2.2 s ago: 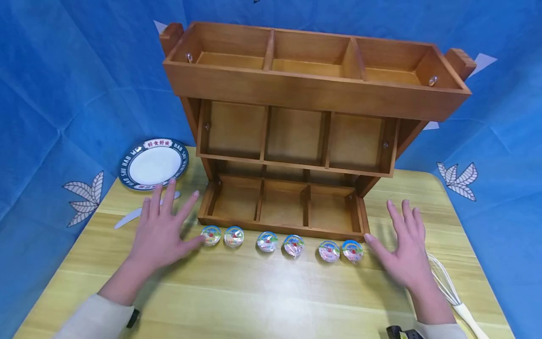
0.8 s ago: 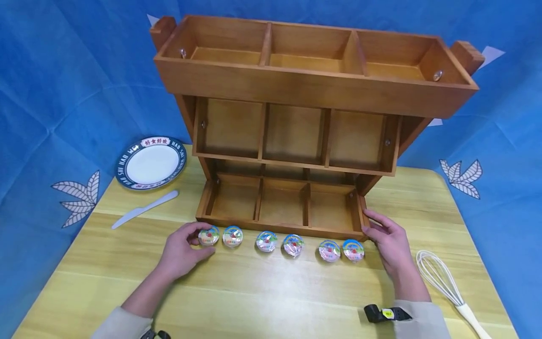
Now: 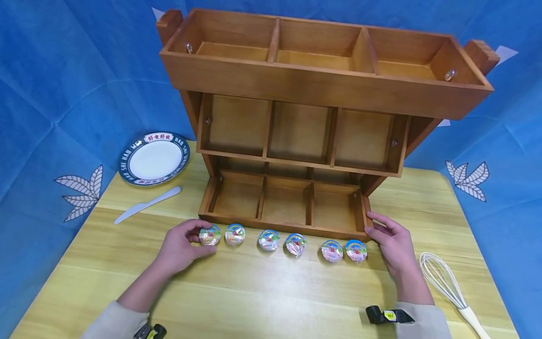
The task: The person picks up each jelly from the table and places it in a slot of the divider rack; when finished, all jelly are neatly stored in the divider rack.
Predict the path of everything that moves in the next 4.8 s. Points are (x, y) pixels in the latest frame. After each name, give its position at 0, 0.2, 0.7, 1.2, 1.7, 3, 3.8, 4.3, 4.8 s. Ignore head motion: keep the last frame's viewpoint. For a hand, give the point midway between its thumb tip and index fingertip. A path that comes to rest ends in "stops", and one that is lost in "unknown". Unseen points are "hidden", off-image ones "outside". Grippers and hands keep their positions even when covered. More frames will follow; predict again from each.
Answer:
orange jelly cup: (210, 235) (211, 236) (212, 225) (226, 202) (238, 189) (253, 187) stops
left hand: (217, 237) (218, 238) (219, 227) (232, 205) (243, 193) (257, 191) (249, 188) (236, 206) (234, 233)

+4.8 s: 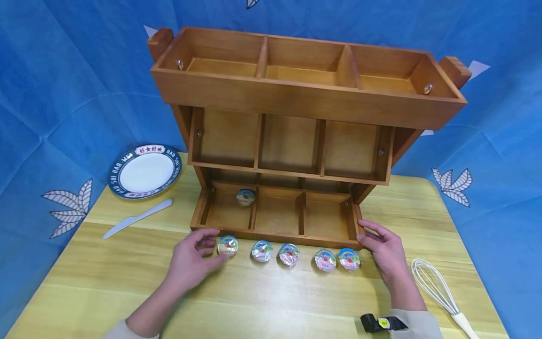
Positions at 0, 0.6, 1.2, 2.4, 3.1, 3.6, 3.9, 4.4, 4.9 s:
orange jelly cup: (228, 247) (228, 246) (227, 247) (236, 215) (242, 211) (240, 213) stops
left hand: (226, 244) (233, 248) (233, 248) (241, 216) (248, 213) (246, 214) (246, 214) (246, 213) (241, 219)

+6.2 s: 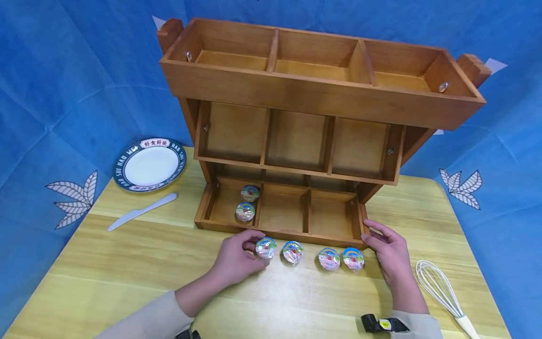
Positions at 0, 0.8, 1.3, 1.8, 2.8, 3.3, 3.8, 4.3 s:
pink jelly cup: (266, 248) (264, 248) (264, 248) (272, 228) (293, 197) stops
left hand: (269, 250) (271, 251) (271, 251) (278, 231) (299, 199) stops

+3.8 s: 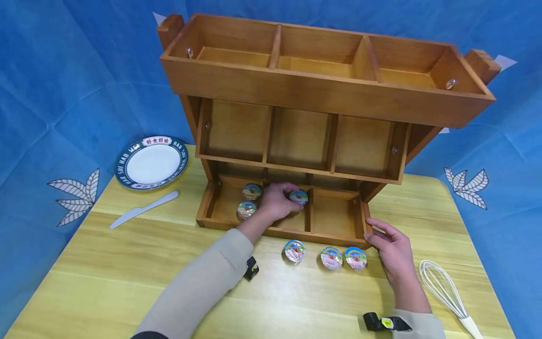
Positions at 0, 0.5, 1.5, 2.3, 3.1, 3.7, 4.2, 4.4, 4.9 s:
pink jelly cup: (294, 250) (294, 250) (294, 250) (294, 250) (295, 251) (295, 252) (294, 252) (293, 252) (295, 227)
left hand: (303, 199) (303, 200) (288, 209) (286, 245) (298, 254) (300, 255) (298, 255) (298, 255) (299, 230)

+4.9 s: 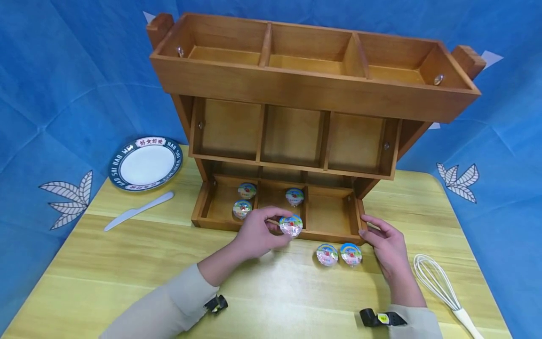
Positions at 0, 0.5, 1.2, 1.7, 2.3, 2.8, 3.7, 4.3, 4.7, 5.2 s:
pink jelly cup: (290, 225) (294, 210) (294, 213) stops
pink jelly cup: (327, 254) (327, 254) (327, 254) (327, 254) (327, 254) (327, 254) (327, 254) (327, 255) (325, 253) (330, 241)
left hand: (294, 228) (297, 211) (298, 213) (298, 216) (296, 212) (300, 226) (327, 257) (329, 259) (328, 257) (332, 246)

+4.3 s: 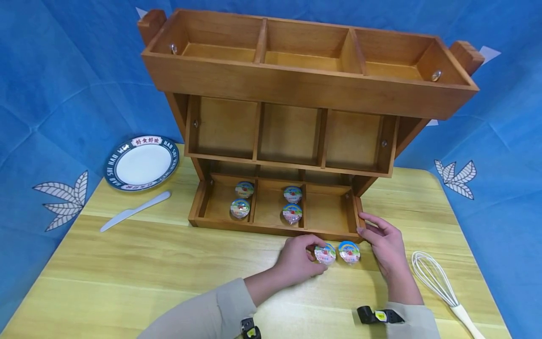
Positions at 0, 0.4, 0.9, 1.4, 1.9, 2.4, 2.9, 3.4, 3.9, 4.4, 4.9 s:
pink jelly cup: (325, 253) (323, 252) (328, 240) (338, 207) (341, 199) stops
left hand: (328, 257) (326, 256) (330, 244) (341, 211) (344, 200) (343, 201) (342, 200) (342, 200) (345, 228) (348, 254) (352, 255)

